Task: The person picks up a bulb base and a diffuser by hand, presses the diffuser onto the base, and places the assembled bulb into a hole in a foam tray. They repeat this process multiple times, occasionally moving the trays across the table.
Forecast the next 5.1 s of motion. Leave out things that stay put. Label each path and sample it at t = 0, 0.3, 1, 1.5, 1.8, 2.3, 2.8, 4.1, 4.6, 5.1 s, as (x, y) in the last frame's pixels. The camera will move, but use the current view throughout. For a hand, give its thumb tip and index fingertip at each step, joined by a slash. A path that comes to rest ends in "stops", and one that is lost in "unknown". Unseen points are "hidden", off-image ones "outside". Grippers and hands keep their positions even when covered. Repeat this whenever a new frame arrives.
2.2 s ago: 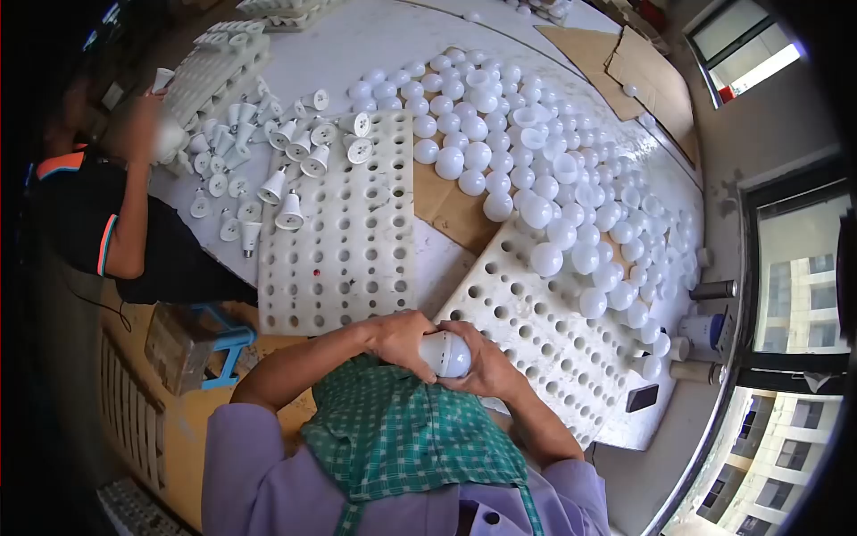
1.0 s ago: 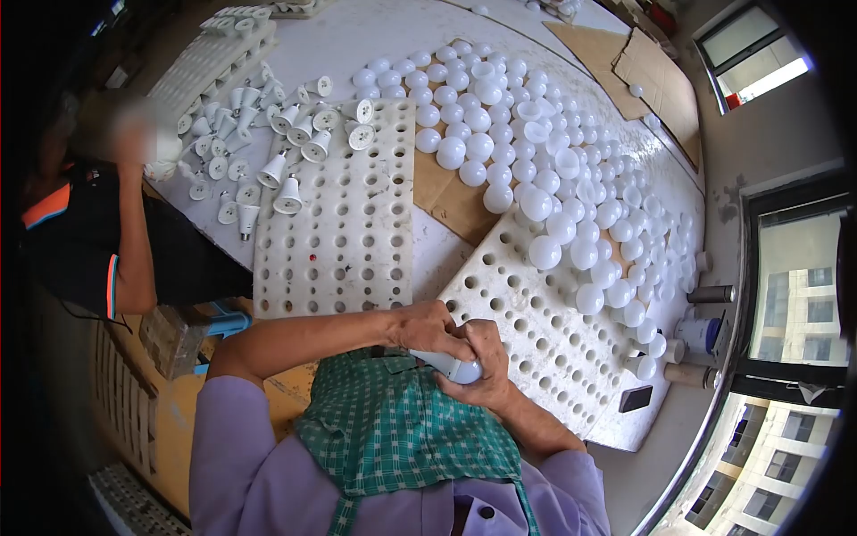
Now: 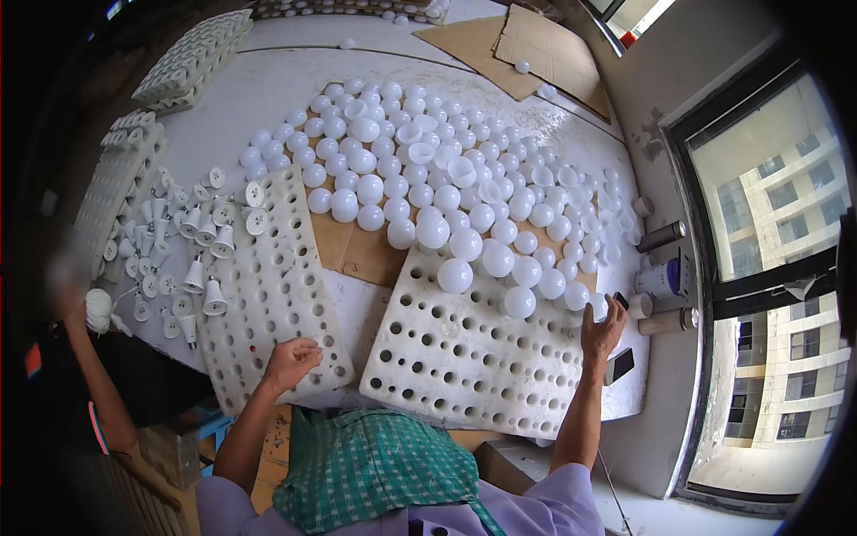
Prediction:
white LED bulb: (596, 308) (595, 313) (592, 325) (589, 334) stops
white bulb base: (214, 299) (214, 299) (214, 299) (227, 290) (226, 295) (344, 369) (356, 387) (436, 366) hidden hidden
white dome diffuser: hidden hidden (534, 231) (485, 339) (451, 350) (396, 362) (391, 383) (468, 369) (569, 318) (568, 320)
left hand: (318, 355)/(315, 345) (298, 348)/(291, 335) (233, 333)/(221, 309) (220, 294)/(213, 273) (226, 310)/(216, 291) (359, 395)/(364, 366) (367, 415)/(367, 385) (379, 373)/(376, 353) (230, 282)/(224, 260) (249, 290)/(237, 271)
right hand: (586, 308)/(605, 296) (512, 242)/(518, 217) (540, 237)/(547, 212) (493, 350)/(492, 312) (463, 368)/(453, 320) (393, 390)/(393, 334) (385, 413)/(383, 351) (448, 382)/(470, 350) (559, 325)/(578, 305) (468, 193)/(472, 168)

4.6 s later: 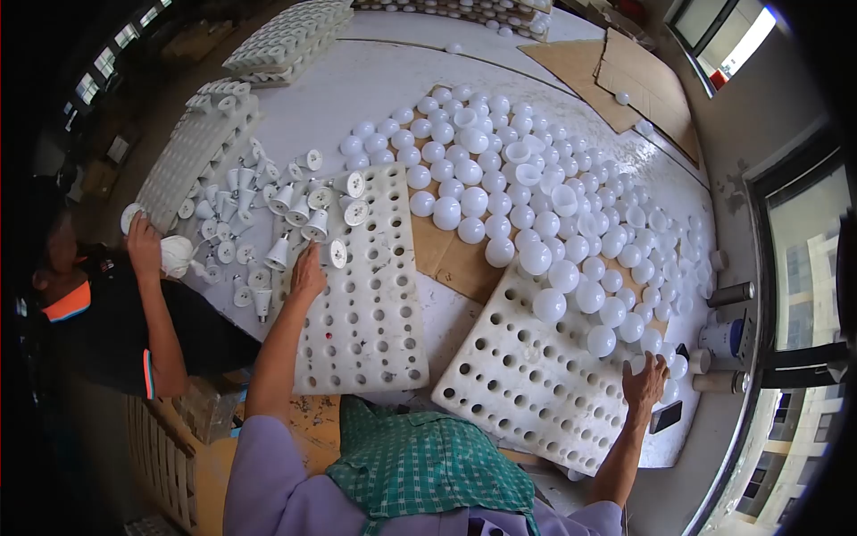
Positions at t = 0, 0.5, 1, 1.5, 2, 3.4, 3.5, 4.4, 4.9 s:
white bulb base: (333, 253) (335, 262) (384, 312) (445, 357) (474, 395) (460, 416) (459, 415) (459, 421) (495, 397)
white dome diffuser: hidden hidden (594, 217) (519, 385) (526, 401) (484, 418) (485, 418) (480, 425) (513, 398)
left hand: (318, 267)/(316, 244) (339, 279)/(329, 258) (395, 331)/(396, 313) (452, 377)/(460, 359) (475, 423)/(485, 392) (451, 437)/(455, 407) (456, 439)/(456, 409) (476, 432)/(454, 416) (503, 404)/(486, 401)
right hand: (631, 369)/(652, 353) (572, 225)/(578, 201) (579, 224)/(597, 208) (507, 392)/(526, 365) (543, 413)/(531, 375) (468, 443)/(478, 393) (469, 441)/(477, 394) (462, 431)/(471, 406) (493, 415)/(519, 383)

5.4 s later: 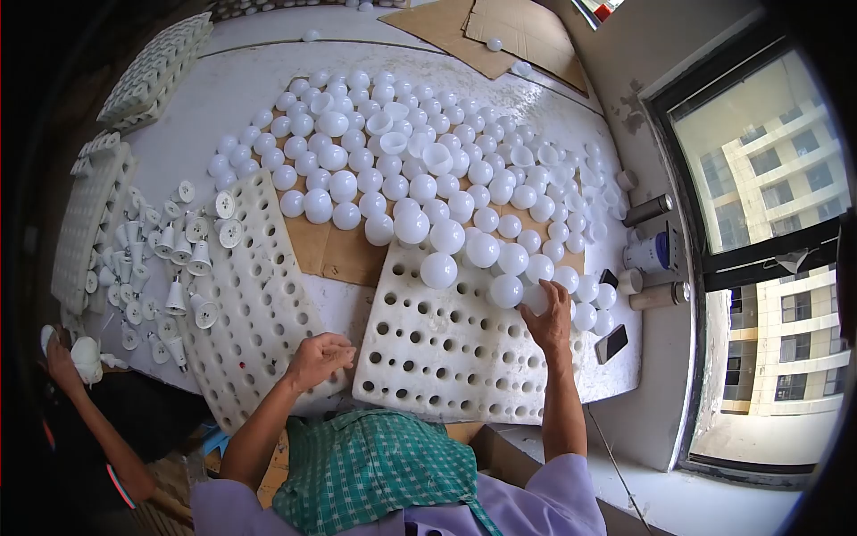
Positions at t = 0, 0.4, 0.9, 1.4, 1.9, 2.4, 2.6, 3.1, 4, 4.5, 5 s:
white bulb base: (204, 312) (204, 312) (204, 312) (209, 326) (272, 355) (374, 396) (374, 400) (371, 409) (370, 412) (373, 411) (380, 410)
white dome diffuser: hidden hidden hidden (515, 316) (450, 379) (427, 389) (426, 392) (416, 402) (394, 416) (398, 417) (404, 416)
left hand: (352, 353)/(349, 347) (288, 332)/(286, 324) (198, 322)/(190, 291) (207, 339)/(201, 307) (279, 377)/(288, 347) (377, 433)/(387, 408) (379, 437)/(388, 411) (378, 444)/(384, 404) (384, 433)/(374, 411) (389, 427)/(372, 410) (396, 434)/(379, 411)
right hand: (526, 308)/(544, 282) (527, 224)/(534, 206) (524, 220)/(527, 194) (536, 330)/(507, 278) (452, 406)/(445, 356) (412, 425)/(415, 365) (413, 430)/(412, 369) (403, 435)/(404, 382) (385, 436)/(369, 399) (377, 427)/(370, 404) (383, 426)/(378, 405)

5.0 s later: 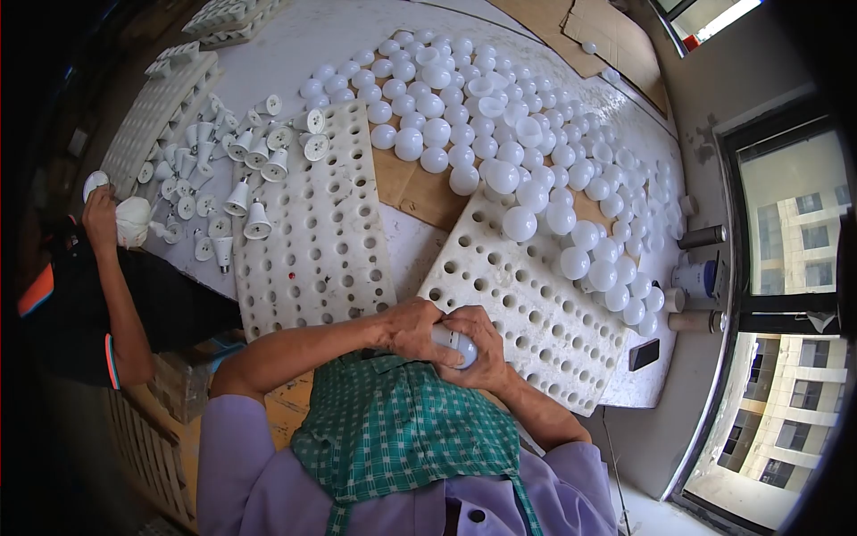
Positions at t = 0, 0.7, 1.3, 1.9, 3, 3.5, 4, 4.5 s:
white bulb base: (439, 338) (435, 341) (461, 312) hidden hidden hidden hidden hidden
white dome diffuser: (461, 350) (457, 353) (487, 316) (549, 244) stops
white bulb base: (257, 221) (257, 221) (257, 221) (257, 221) (299, 221) (367, 264) (427, 327) (423, 331)
white dome diffuser: hidden hidden hidden hidden (569, 258) (529, 311) (482, 331) (474, 335)
left hand: (453, 363)/(435, 341) (448, 364)/(425, 346) (454, 316)/(441, 336) (364, 276)/(363, 273) (291, 226)/(300, 199) (367, 278)/(377, 245) (421, 358)/(440, 320) (418, 363)/(436, 323)
right hand: (441, 353)/(447, 325) (438, 356)/(441, 323) (464, 327)/(488, 293) (557, 198)/(567, 183) (590, 262)/(573, 217) (547, 333)/(537, 271) (465, 361)/(474, 300) (454, 368)/(461, 310)

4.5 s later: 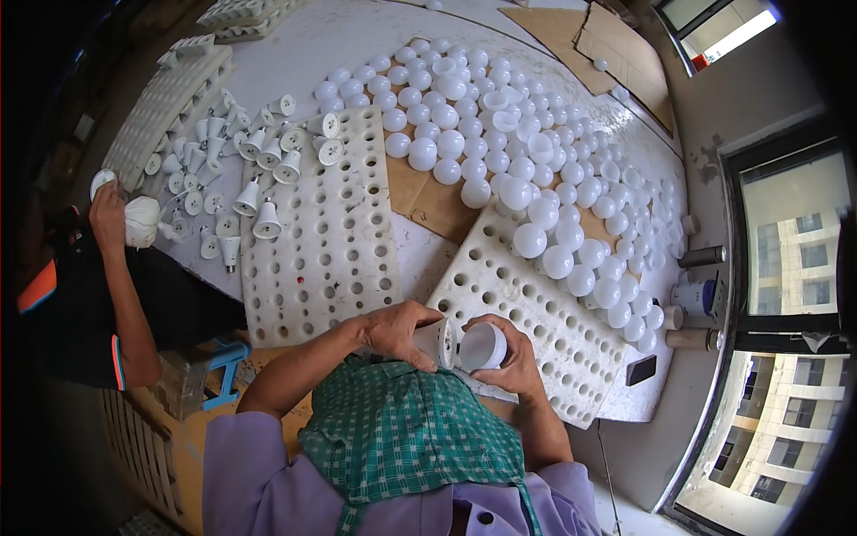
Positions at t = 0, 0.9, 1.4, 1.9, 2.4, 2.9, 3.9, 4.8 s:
white bulb base: (435, 343) (432, 347) (436, 347) (445, 348) (446, 317) (491, 236) hidden hidden
white dome diffuser: (482, 347) (458, 350) (456, 355) (465, 359) (469, 324) (513, 246) (499, 220) (499, 220)
white bulb base: hidden hidden hidden (286, 208) (286, 208) (286, 208) (302, 191) (435, 297)
white dome diffuser: hidden hidden hidden hidden hidden hidden (471, 194) (494, 305)
left hand: (432, 374)/(449, 335) (437, 378)/(433, 347) (448, 372)/(436, 344) (456, 373)/(448, 348) (457, 344)/(458, 304) (344, 245)/(338, 218) (292, 198)/(305, 179) (438, 333)/(452, 294)
right hand: (466, 380)/(474, 324) (443, 384)/(452, 322) (442, 378)/(454, 324) (445, 364)/(458, 333) (433, 344)/(483, 285) (495, 256)/(518, 216) (467, 197)/(474, 177) (480, 332)/(490, 276)

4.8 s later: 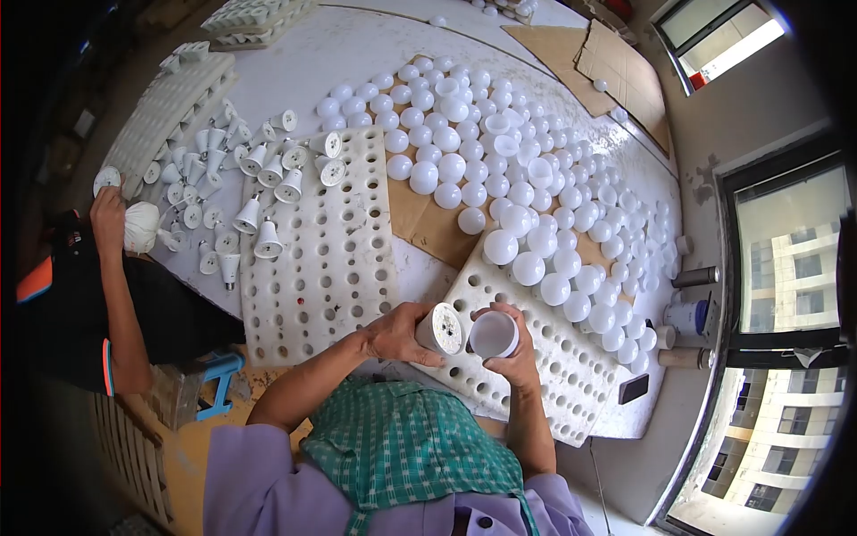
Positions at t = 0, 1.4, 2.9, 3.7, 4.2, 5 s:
white bulb base: (439, 330) (440, 384) hidden hidden hidden hidden
white dome diffuser: (494, 335) (463, 389) (629, 399) hidden hidden hidden
white bulb base: (268, 241) (268, 241) (268, 241) (268, 241) (268, 241) (302, 257)
white dome diffuser: hidden hidden hidden hidden (556, 238) (555, 325)
left hand: (442, 364)/(455, 326) (445, 414)/(440, 377) (373, 316)/(372, 304) (297, 295)/(293, 284) (292, 275)/(289, 260) (295, 266)/(305, 242)
right hand: (482, 364)/(492, 308) (437, 397)/(447, 362) (587, 330)/(607, 304) (598, 284)/(619, 268) (560, 251)/(563, 225) (564, 338)/(553, 308)

